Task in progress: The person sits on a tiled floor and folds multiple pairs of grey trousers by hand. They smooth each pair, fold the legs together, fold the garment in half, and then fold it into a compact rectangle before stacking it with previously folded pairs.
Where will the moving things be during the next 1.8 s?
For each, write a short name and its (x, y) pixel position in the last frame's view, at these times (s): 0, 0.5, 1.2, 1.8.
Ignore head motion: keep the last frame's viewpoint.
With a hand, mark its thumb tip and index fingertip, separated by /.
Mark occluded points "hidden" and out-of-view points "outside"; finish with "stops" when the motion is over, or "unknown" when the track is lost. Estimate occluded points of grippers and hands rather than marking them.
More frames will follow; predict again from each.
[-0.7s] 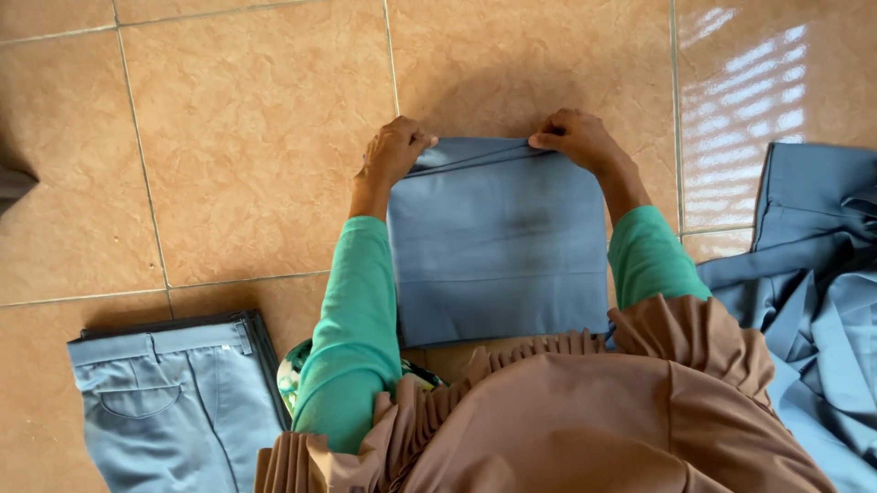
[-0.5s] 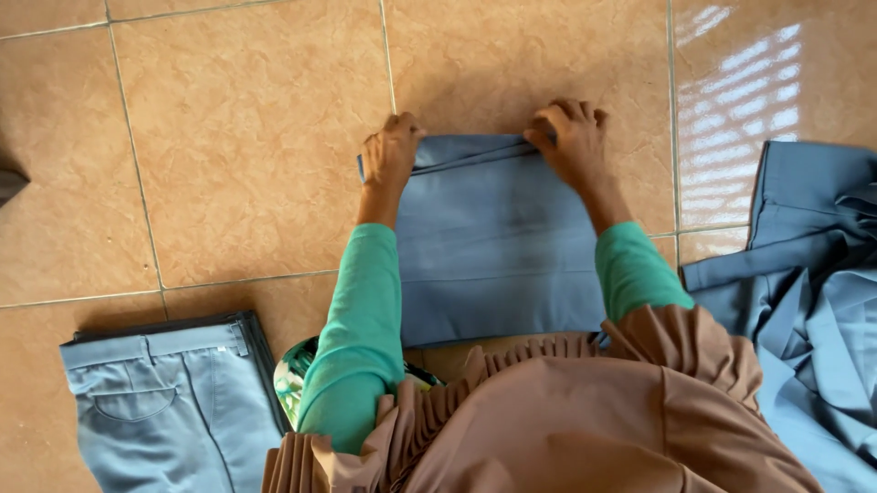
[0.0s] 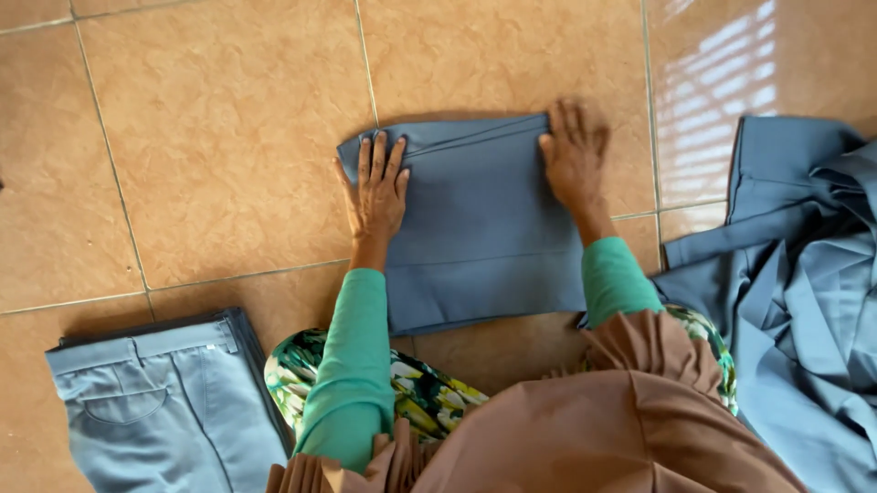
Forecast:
folded grey-blue trousers: (473, 223) (471, 218) (470, 217) (439, 277)
left hand: (405, 170)/(402, 138) (433, 231)/(419, 204) (409, 261)/(368, 252) (400, 343)/(383, 321)
right hand: (544, 137)/(553, 103) (510, 231)/(517, 199) (550, 253)/(564, 221) (545, 312)/(507, 276)

